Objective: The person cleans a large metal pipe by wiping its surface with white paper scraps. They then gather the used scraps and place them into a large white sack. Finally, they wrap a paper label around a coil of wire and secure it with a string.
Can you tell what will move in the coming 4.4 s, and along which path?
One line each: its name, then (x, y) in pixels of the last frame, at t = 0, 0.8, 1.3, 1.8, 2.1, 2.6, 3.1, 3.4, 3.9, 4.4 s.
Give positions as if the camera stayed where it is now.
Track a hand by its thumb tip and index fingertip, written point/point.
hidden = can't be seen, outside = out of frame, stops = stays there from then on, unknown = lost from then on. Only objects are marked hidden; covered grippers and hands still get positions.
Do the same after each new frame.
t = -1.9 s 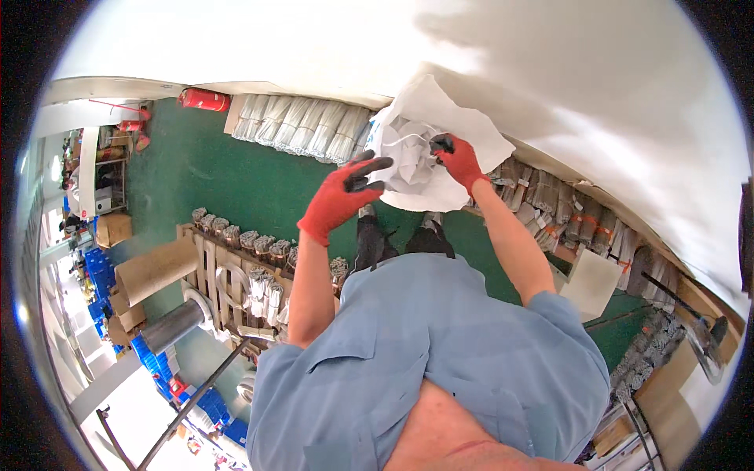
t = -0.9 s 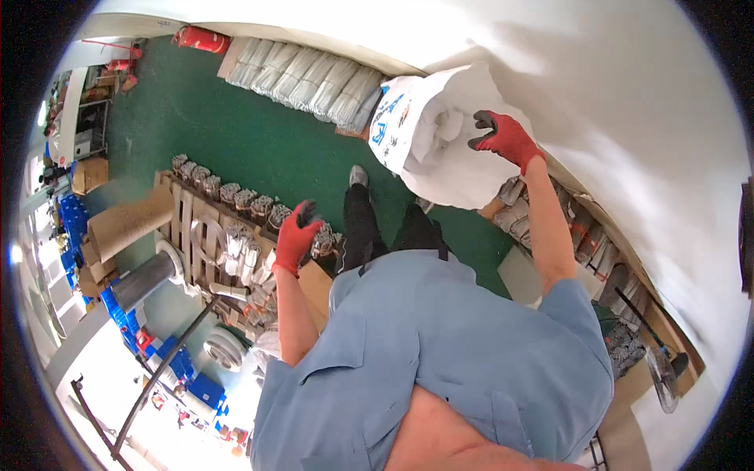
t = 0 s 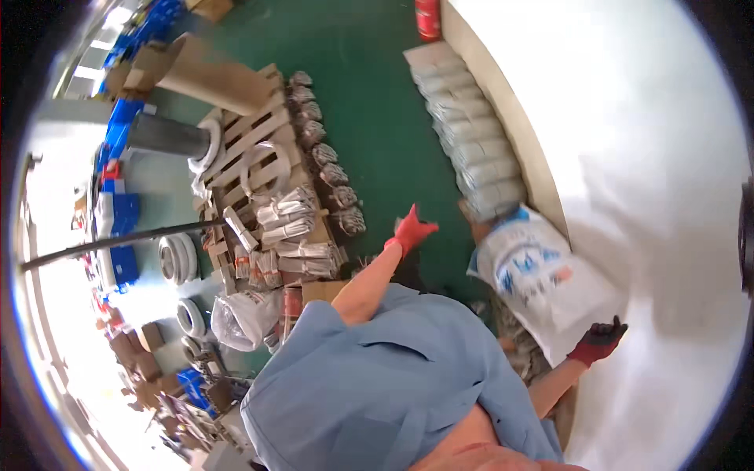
left hand: (440, 231)/(424, 206) (328, 222)/(332, 231) (312, 92)/(315, 97) (281, 51)/(283, 64) (272, 50)/(279, 57) (243, 60)/(249, 62) (187, 114)/(191, 115) (198, 118)/(204, 117) (183, 139)/(185, 137) (212, 183)/(222, 173)
right hand: (629, 327)/(621, 315) (532, 77)/(522, 88) (299, 8)/(302, 9) outside outside (197, 48)/(199, 48) (194, 68)/(196, 66) (172, 97)/(173, 95) (138, 170)/(140, 171) (139, 170)/(141, 168)

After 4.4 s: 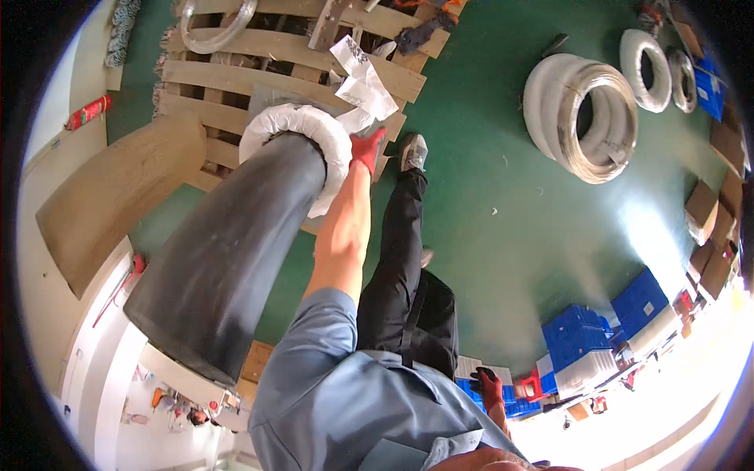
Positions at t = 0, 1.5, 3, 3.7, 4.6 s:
white paper label with black writing: (355, 119) (454, 142) (619, 225) (517, 187) (500, 219)
left hand: (384, 132)/(358, 132) (432, 158)/(448, 139) (631, 309)/(632, 292) (530, 198)/(516, 184) (348, 82)/(343, 86)
right hand: (482, 371)/(478, 368) (496, 147)/(480, 147) (699, 293)/(718, 273) (537, 225)/(534, 213) (501, 231)/(499, 232)

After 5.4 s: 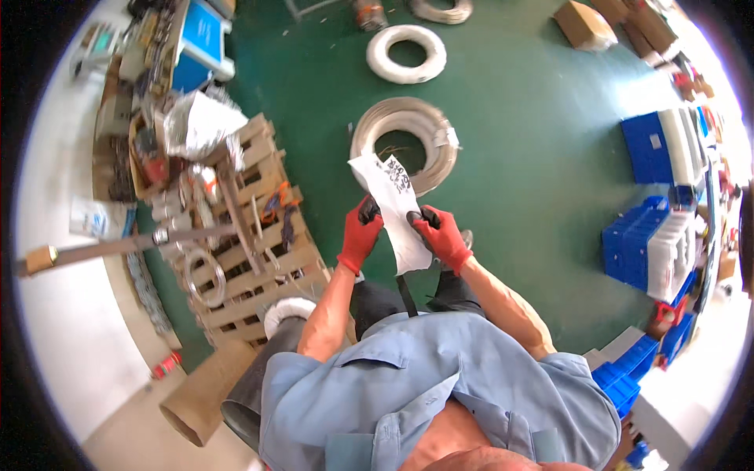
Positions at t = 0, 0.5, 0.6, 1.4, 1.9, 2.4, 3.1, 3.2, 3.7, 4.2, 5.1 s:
white paper label with black writing: (401, 212) (563, 139) (573, 132) (587, 36) outside outside outside outside outside (492, 4) (477, 5)
white paper label with black writing: (369, 180) (551, 119) (563, 106) (570, 17) outside outside hidden hidden hidden hidden hidden
left hand: (380, 213)/(382, 204) (547, 144)/(546, 142) (560, 125)/(561, 129) (573, 21)/(570, 26) (535, 2)/(531, 5) outside outside outside outside (478, 3)/(470, 5) (470, 15)/(460, 12)
right hand: (414, 220)/(416, 220) (574, 157)/(569, 163) (581, 144)/(577, 150) (595, 37)/(591, 33) outside outside outside outside outside outside/(487, 2) (481, 5)/(479, 6)

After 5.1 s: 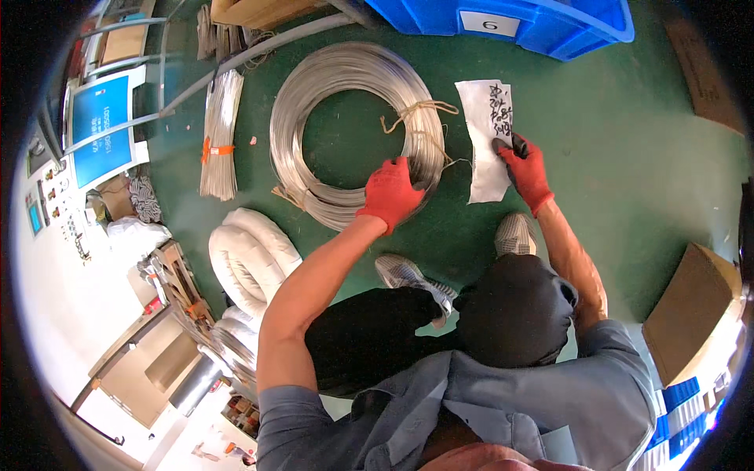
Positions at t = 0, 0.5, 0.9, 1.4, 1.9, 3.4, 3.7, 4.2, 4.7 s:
white paper label with black writing: (487, 139) (491, 153) (485, 151) (485, 174) (481, 175) (475, 194) (466, 189) (439, 152) (436, 142)
silver wire coil tied with string: (356, 135) (353, 140) (354, 138) (356, 136) (358, 133) (365, 120) (367, 122) (356, 127) (356, 128)
left hand: (422, 189)/(402, 163) (417, 178)/(410, 166) (417, 176)/(402, 160) (411, 179)/(408, 166) (409, 178)/(396, 163) (419, 172)/(399, 150) (418, 176)/(399, 147) (425, 199)/(401, 159) (393, 126)/(392, 119)
right hand: (497, 146)/(498, 139) (505, 159)/(505, 151) (500, 157)/(499, 145) (504, 181)/(500, 175) (500, 179)/(496, 170) (481, 185)/(484, 178) (455, 176)/(451, 166) (436, 137)/(448, 132) (457, 143)/(466, 135)

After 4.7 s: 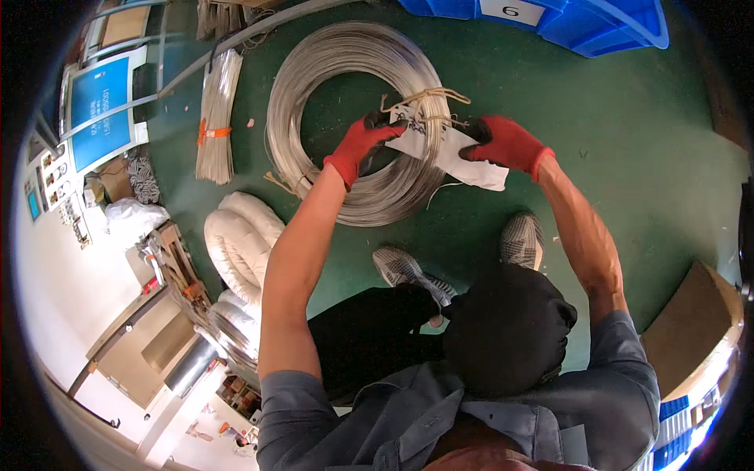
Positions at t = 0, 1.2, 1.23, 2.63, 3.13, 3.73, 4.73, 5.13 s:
white paper label with black writing: (445, 147) (438, 110) (440, 109) (434, 104) (434, 104) (434, 104) hidden hidden
left hand: (400, 128)/(400, 118) (375, 117)/(375, 119) (374, 116)/(372, 118) (418, 458)/(422, 453) (346, 467)/(346, 465) (309, 433)/(312, 429) (320, 449)/(322, 447) (289, 428)/(292, 424)
right hand: (467, 154)/(478, 144) (467, 89)/(469, 76) (475, 90)/(476, 75) (377, 303)/(382, 290) (312, 403)/(315, 396) (254, 367)/(257, 363) (272, 389)/(274, 383) (254, 371)/(255, 370)

